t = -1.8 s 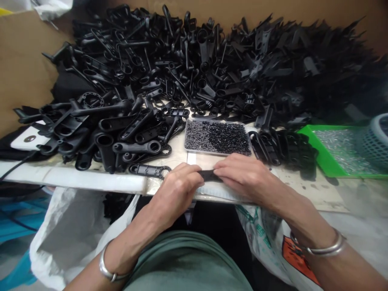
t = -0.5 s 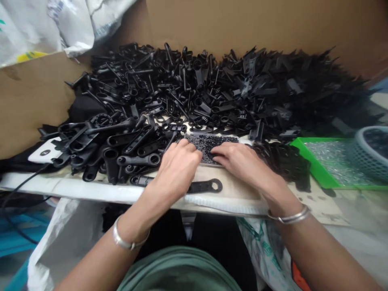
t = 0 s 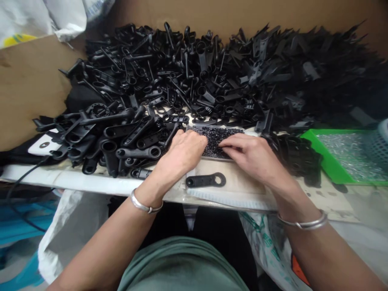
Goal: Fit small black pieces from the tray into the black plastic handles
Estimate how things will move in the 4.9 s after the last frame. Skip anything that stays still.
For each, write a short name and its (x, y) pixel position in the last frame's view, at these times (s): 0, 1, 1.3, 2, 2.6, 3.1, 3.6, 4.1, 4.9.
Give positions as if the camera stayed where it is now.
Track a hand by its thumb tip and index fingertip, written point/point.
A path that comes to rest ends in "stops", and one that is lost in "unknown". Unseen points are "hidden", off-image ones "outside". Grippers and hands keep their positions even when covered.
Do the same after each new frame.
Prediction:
black plastic handle with ring end: (206, 180) (206, 180) (206, 180) hidden hidden (206, 180) (208, 180) (216, 179) (220, 179)
small black pin with spring: hidden (219, 157) (218, 164) (216, 175) (219, 175) (231, 175) (232, 183) (230, 183) (223, 183)
left hand: (194, 145)/(198, 150) (221, 151)/(216, 151) (217, 164)/(209, 159) (224, 178)/(214, 171) (227, 181)/(218, 176) (208, 180)/(209, 174) (206, 187)/(208, 183) (210, 174)/(215, 178) (210, 176)/(217, 183)
right hand: (226, 147)/(217, 147) (222, 160)/(223, 152) (222, 171)/(223, 163) (219, 176)/(217, 174) (225, 179)/(221, 177) (234, 177)/(231, 176) (237, 187)/(235, 186) (236, 186)/(232, 187) (228, 185)/(225, 187)

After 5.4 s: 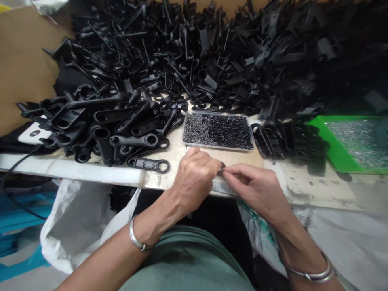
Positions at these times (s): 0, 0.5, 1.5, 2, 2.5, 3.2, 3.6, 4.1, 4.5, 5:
black plastic handle with ring end: (220, 167) (210, 169) (207, 173) (207, 173) (209, 172) (206, 172) (210, 171) (218, 171) (218, 171) (285, 136)
left hand: (213, 163)/(218, 170) (207, 174)/(211, 170) (200, 179)/(207, 175) (200, 180)/(208, 176) (199, 178)/(208, 177) (194, 179)/(216, 179) (193, 179)/(220, 177) (199, 183)/(227, 180) (196, 182)/(224, 177) (159, 168)/(168, 161)
right hand: (228, 173)/(223, 176) (228, 173)/(224, 174) (223, 177)/(221, 177) (221, 177)/(218, 183) (220, 173)/(226, 185) (223, 171)/(226, 177) (236, 170)/(235, 162) (238, 172)/(232, 158) (235, 170)/(230, 157) (301, 115)/(284, 114)

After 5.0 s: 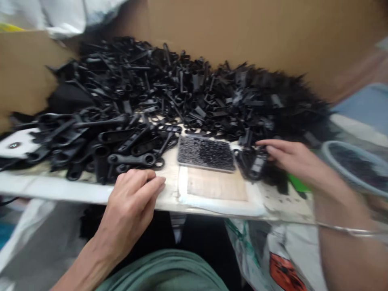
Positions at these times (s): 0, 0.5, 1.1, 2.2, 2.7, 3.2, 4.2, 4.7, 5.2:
black plastic handle with ring end: (148, 184) (153, 185) (166, 178) (183, 185) stops
small black pin with spring: hidden hidden hidden hidden hidden hidden (207, 170) (208, 178) (197, 172)
left hand: (159, 187)/(168, 181) (147, 187)/(147, 189) (170, 183)/(166, 184) (175, 188)/(182, 187) (185, 156)/(188, 166) (193, 151)/(198, 156) (209, 172)/(205, 161) (208, 176)/(211, 171) (190, 177)/(193, 167)
right hand: (268, 147)/(257, 144) (254, 159)/(246, 155) (207, 157)/(204, 154) (204, 155)/(204, 158) (215, 153)/(211, 154) (217, 156)/(216, 154) (207, 172)/(207, 167) (212, 182)/(210, 175) (201, 175)/(199, 174)

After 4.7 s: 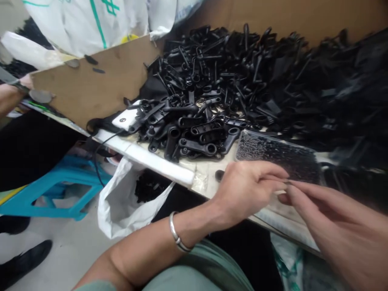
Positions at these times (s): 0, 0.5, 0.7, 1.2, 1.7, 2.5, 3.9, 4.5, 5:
black plastic handle with ring end: (221, 175) (221, 175) (246, 185) (260, 198) (267, 199) (270, 198) (262, 200) stops
small black pin with spring: (287, 186) (270, 174) (277, 184) (282, 202) (279, 203) (277, 201) (273, 204) hidden hidden
left hand: (288, 183)/(293, 178) (260, 177)/(267, 167) (237, 187)/(249, 181) (244, 197)/(257, 197) (259, 193)/(261, 200) (260, 196)/(269, 207) (254, 203)/(264, 203) stops
right hand: (294, 193)/(290, 183) (276, 179)/(272, 177) (280, 186)/(277, 187) (288, 205)/(282, 206) (287, 208)/(280, 209) (283, 206)/(276, 208) (279, 211)/(275, 213) (275, 208)/(267, 207) (272, 204)/(278, 222)

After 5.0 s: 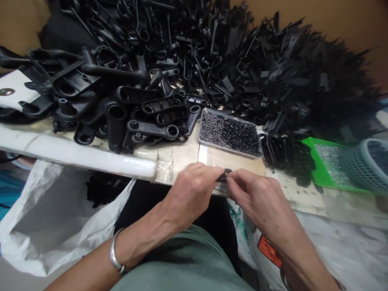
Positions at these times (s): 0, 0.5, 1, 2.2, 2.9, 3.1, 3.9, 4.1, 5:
black plastic handle with ring end: (223, 175) (222, 174) (218, 178) (222, 175) (320, 147) hidden hidden hidden hidden
black plastic handle with ring end: (194, 99) (194, 99) (194, 99) (194, 99) (194, 99) (194, 99) (191, 98) (194, 97) (218, 165)
left hand: (216, 179)/(223, 178) (212, 178)/(223, 176) (207, 178)/(219, 184) (220, 184)/(237, 185) (207, 164)/(226, 155) (180, 157)/(194, 151) (174, 133)/(178, 131) (170, 138)/(181, 136) (213, 174)/(231, 162)
right hand: (230, 177)/(234, 192) (234, 181)/(231, 190) (231, 180)/(225, 193) (252, 179)/(241, 166) (335, 133)/(314, 124) (307, 137)/(294, 130) (205, 94)/(200, 99) (210, 92)/(203, 98) (253, 172)/(248, 162)

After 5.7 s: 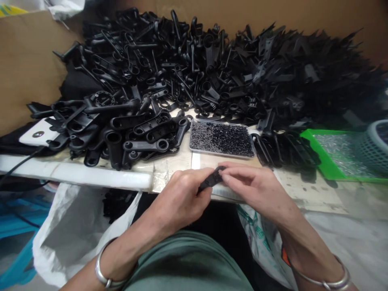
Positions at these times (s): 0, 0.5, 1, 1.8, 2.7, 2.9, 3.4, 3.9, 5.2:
black plastic handle with ring end: (210, 179) (211, 178) (210, 183) (210, 181) (212, 182) (212, 182) (210, 175) (207, 168) (207, 168)
left hand: (207, 187)/(220, 189) (208, 185)/(225, 182) (209, 192)/(224, 177) (209, 191)/(222, 178) (211, 191)/(223, 180) (212, 192)/(225, 183) (203, 177)/(217, 177) (184, 153)/(191, 164) (205, 137)/(213, 142)
right hand: (223, 175)/(216, 176) (222, 173)/(216, 177) (230, 184)/(229, 192) (231, 185)/(229, 193) (237, 186)/(235, 195) (238, 186)/(240, 197) (235, 178)/(224, 178) (220, 141)/(218, 146) (228, 141)/(227, 140)

